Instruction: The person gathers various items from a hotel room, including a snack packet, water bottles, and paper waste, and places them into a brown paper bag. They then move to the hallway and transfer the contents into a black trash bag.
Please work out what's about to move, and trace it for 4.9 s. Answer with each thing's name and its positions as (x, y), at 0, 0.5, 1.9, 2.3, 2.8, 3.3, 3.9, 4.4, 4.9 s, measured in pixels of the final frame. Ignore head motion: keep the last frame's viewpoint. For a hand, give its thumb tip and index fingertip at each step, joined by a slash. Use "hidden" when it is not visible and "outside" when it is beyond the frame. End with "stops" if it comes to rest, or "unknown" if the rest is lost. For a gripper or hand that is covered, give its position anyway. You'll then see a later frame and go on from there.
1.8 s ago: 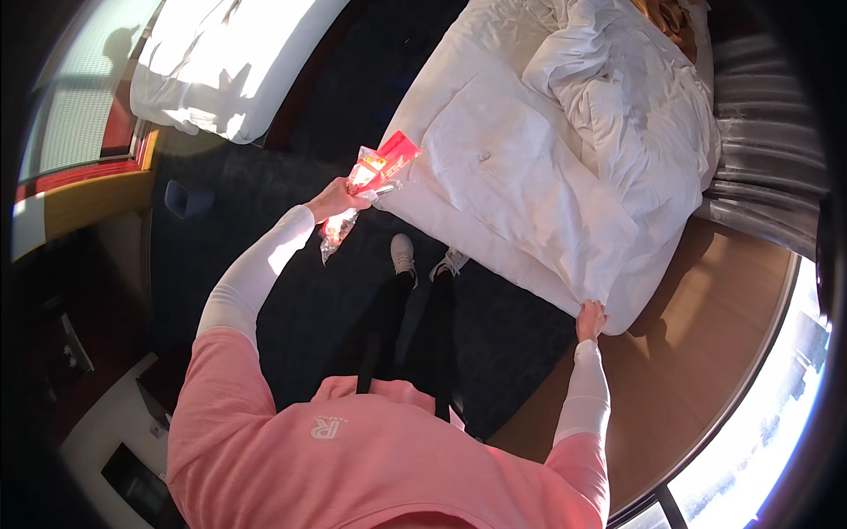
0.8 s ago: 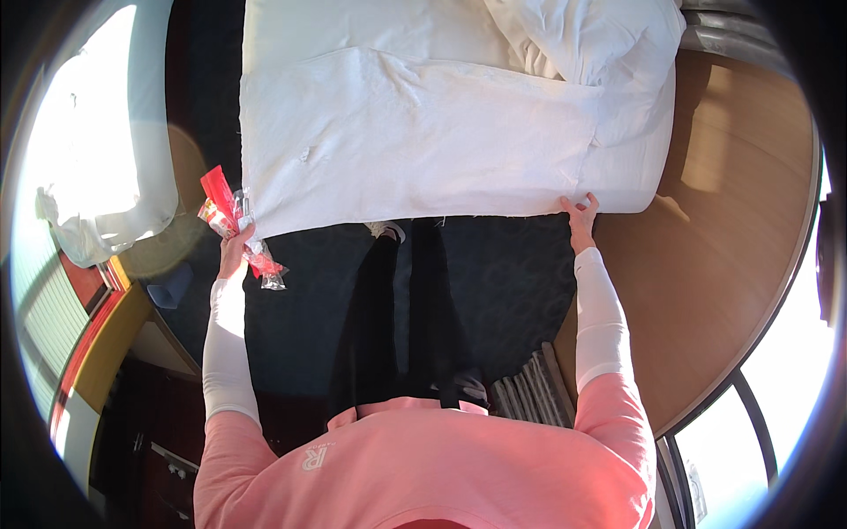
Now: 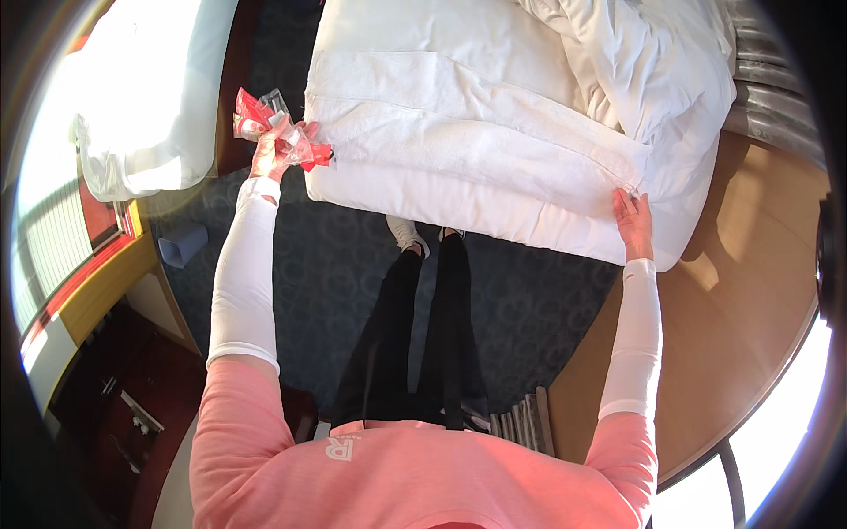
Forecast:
bunch of red and clear snack wrappers: (278, 130) (267, 146) (300, 64) (284, 60) (326, 53) (276, 148) (271, 161) (268, 155) (268, 152)
white towel: (470, 132) (445, 133) (454, 154) (445, 137) (446, 146) (453, 160) (449, 165) stops
left hand: (282, 117)/(291, 118) (286, 145)/(284, 139) (310, 93)/(312, 79) (277, 89)/(279, 65) (315, 78)/(309, 63) (268, 148)/(265, 140) (283, 172)/(290, 159) (280, 167)/(285, 155) (282, 164)/(284, 151)
right hand: (640, 188)/(627, 190) (607, 182)/(614, 187) (630, 174)/(635, 159) (620, 167)/(621, 163) (631, 180)/(631, 175) (608, 220)/(606, 215) (622, 203)/(627, 215) (617, 208)/(623, 218) (614, 208)/(615, 209)

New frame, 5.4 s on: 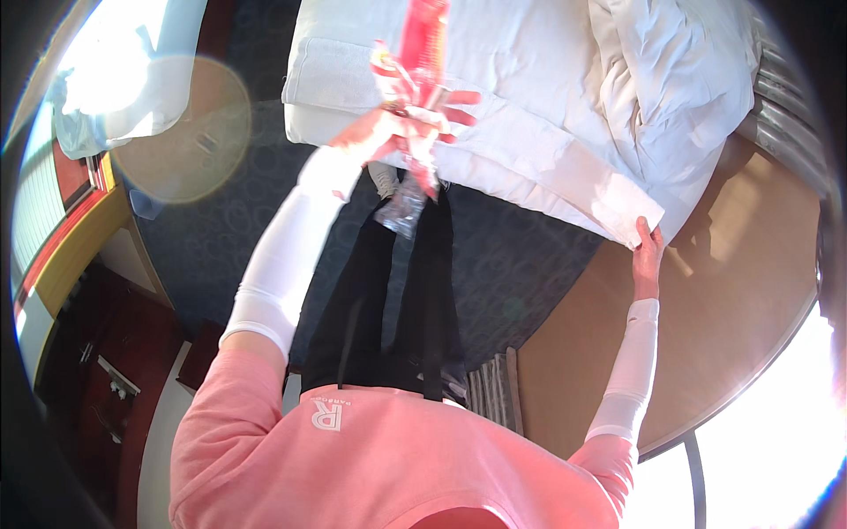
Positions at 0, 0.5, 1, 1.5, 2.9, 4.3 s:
bunch of red and clear snack wrappers: (414, 106) (481, 145) (329, 167) (431, 153) (365, 98) (303, 283)
white towel: (496, 139) (416, 117) (447, 108) (482, 121) (458, 117) (347, 192)
left hand: (429, 127)/(458, 102) (496, 152)/(508, 137) (339, 170)/(363, 149) (450, 162)/(455, 146) (395, 112)/(394, 99) (308, 284)/(306, 262)
right hand: (642, 218)/(640, 209) (601, 209)/(618, 230) (477, 115)/(490, 105) (492, 98)/(494, 78) (427, 54)/(427, 39) (405, 109)/(390, 76)

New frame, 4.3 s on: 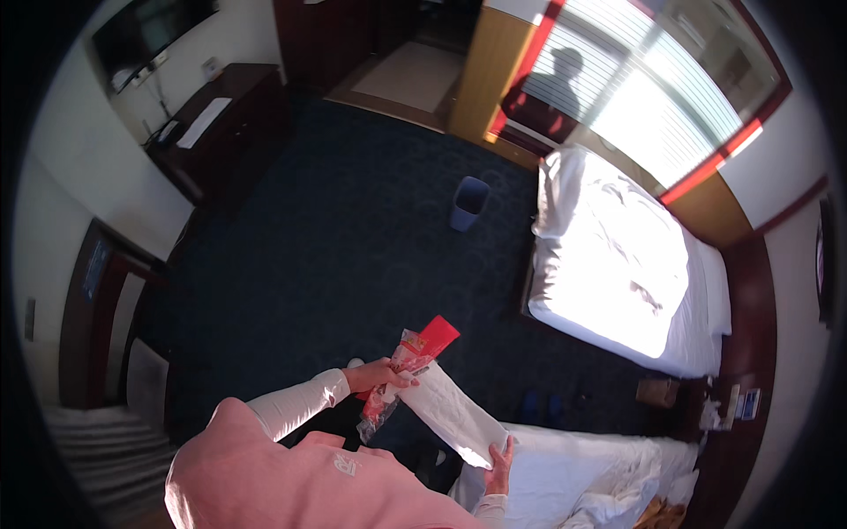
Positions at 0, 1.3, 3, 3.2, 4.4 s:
bunch of red and clear snack wrappers: (401, 368) (220, 167) (512, 197) (556, 243) (644, 365)
white towel: (454, 413) (268, 129) hidden hidden hidden
left hand: (411, 384)/(420, 378) (229, 161)/(227, 162) (517, 205)/(518, 204) (559, 250)/(560, 249) (639, 375)/(636, 373)
right hand: (492, 446)/(506, 434) (303, 94)/(303, 96) (524, 385)/(521, 383) (509, 420)/(503, 417) (603, 467)/(599, 465)

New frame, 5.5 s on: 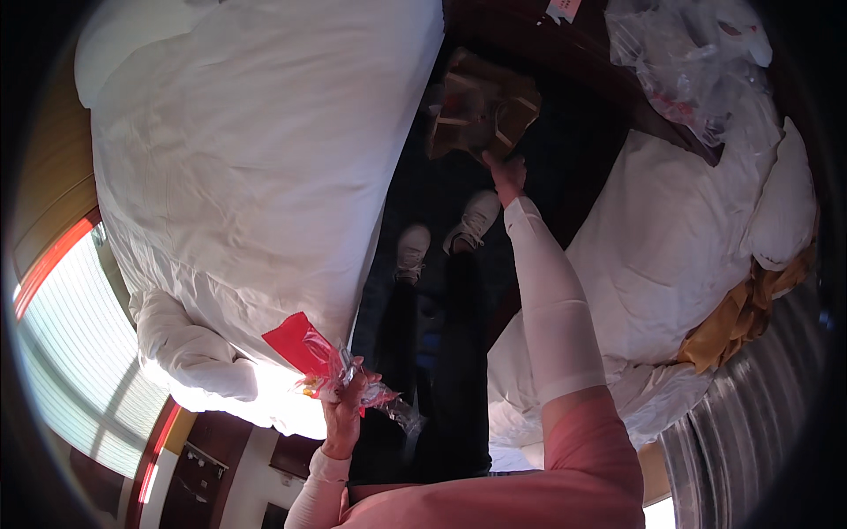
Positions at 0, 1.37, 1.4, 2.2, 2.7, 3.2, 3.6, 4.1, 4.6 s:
bunch of red and clear snack wrappers: (337, 370) (376, 167) (377, 155) outside outside outside (288, 66) (339, 49) (220, 39)
brown paper bag: (482, 108) (762, 306) stops
left hand: (358, 381)/(357, 366) (411, 221)/(421, 195) (409, 199)/(419, 175) outside outside outside (286, 61)/(306, 45) (344, 91)/(353, 70) (251, 35)/(258, 32)
right hand: (484, 156)/(507, 161) (725, 338)/(721, 326) (728, 333)/(722, 320) outside outside outside outside (531, 35)/(577, 23) outside/(416, 13)

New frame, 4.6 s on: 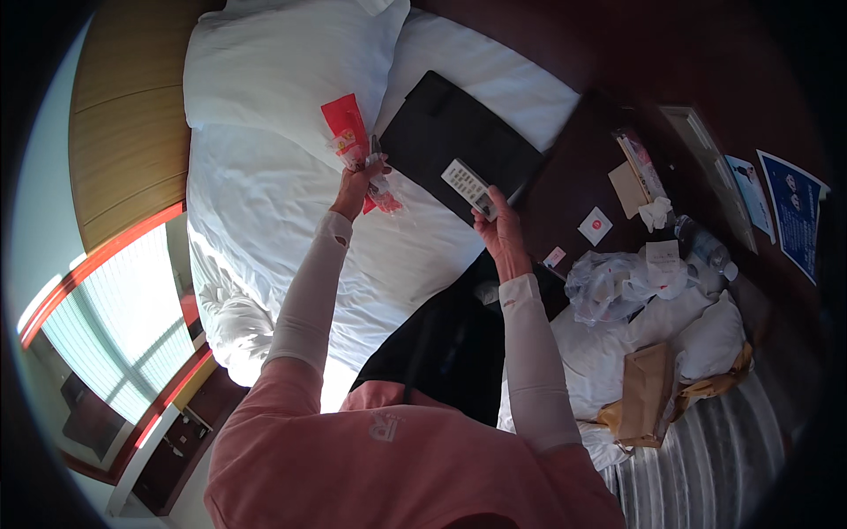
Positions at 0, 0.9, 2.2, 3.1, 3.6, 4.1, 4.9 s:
bunch of red and clear snack wrappers: (357, 152) (349, 141) (572, 93) (519, 132) (555, 137) (547, 184) (507, 214)
white remote control: (470, 189) (424, 112) hidden (443, 116) stops
brown paper napkin: (629, 189) (629, 189) (629, 189) (594, 200) (577, 181) (554, 201) hidden
white square sachet with red logo: (596, 226) (596, 226) (596, 226) (596, 226) (596, 226) (594, 201) hidden
lidded plastic cup with straw and receipt: (664, 272) (664, 272) (664, 272) (664, 272) (664, 272) (666, 246) (673, 345)
left hand: (382, 163)/(384, 156) (364, 147)/(369, 139) (554, 104)/(569, 81) (533, 155)/(529, 144) (548, 148)/(556, 132) (547, 185)/(555, 189) (509, 220)/(510, 218)
right hand: (489, 187)/(483, 193) (410, 125)/(392, 143) (650, 271)/(673, 248) (646, 322)/(655, 314) (638, 295)/(663, 293) (651, 239)/(685, 241) (660, 346)/(682, 352)

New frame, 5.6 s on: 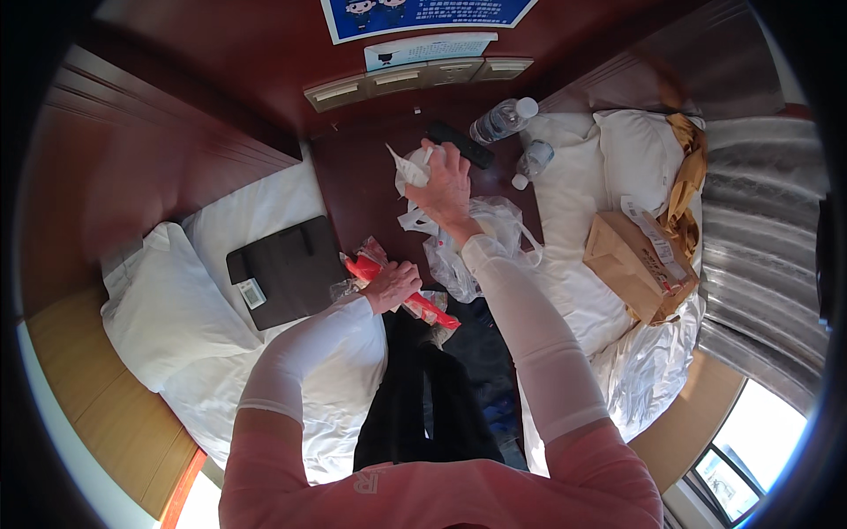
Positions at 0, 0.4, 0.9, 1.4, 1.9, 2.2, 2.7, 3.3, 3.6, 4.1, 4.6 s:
bunch of red and clear snack wrappers: (397, 288) (401, 280) (387, 284) (512, 332) (681, 378) (712, 413) (644, 331) (654, 333) stops
brown paper bag: (639, 264) (639, 264) (639, 264) (669, 267) (655, 319) (645, 311) (647, 343) (651, 328) (652, 330) (653, 329) (663, 331)
brown paper napkin: hidden hidden hidden (435, 361) (584, 390) (617, 355) hidden hidden hidden hidden hidden
clear bottle with green cap: hidden hidden hidden hidden (630, 315) hidden hidden hidden hidden (594, 270) (630, 356)
left hand: (406, 289)/(411, 282) (404, 277)/(407, 272) (354, 283)/(358, 275) (438, 332)/(441, 319) (608, 370)/(599, 356) (628, 344)/(621, 355) (593, 265)/(592, 252) (580, 282)/(595, 247) (569, 304)/(564, 283) (615, 270)/(600, 269) (643, 343)/(620, 352)
right hand: (413, 188)/(427, 142) (426, 201)/(448, 160) (586, 325)/(583, 326) (652, 291)/(654, 286) (625, 353)/(634, 341) (611, 360)/(618, 352) (619, 380)/(630, 365) (634, 366)/(643, 352) (632, 363)/(643, 348) (643, 358)/(649, 343) (647, 353)/(646, 337)

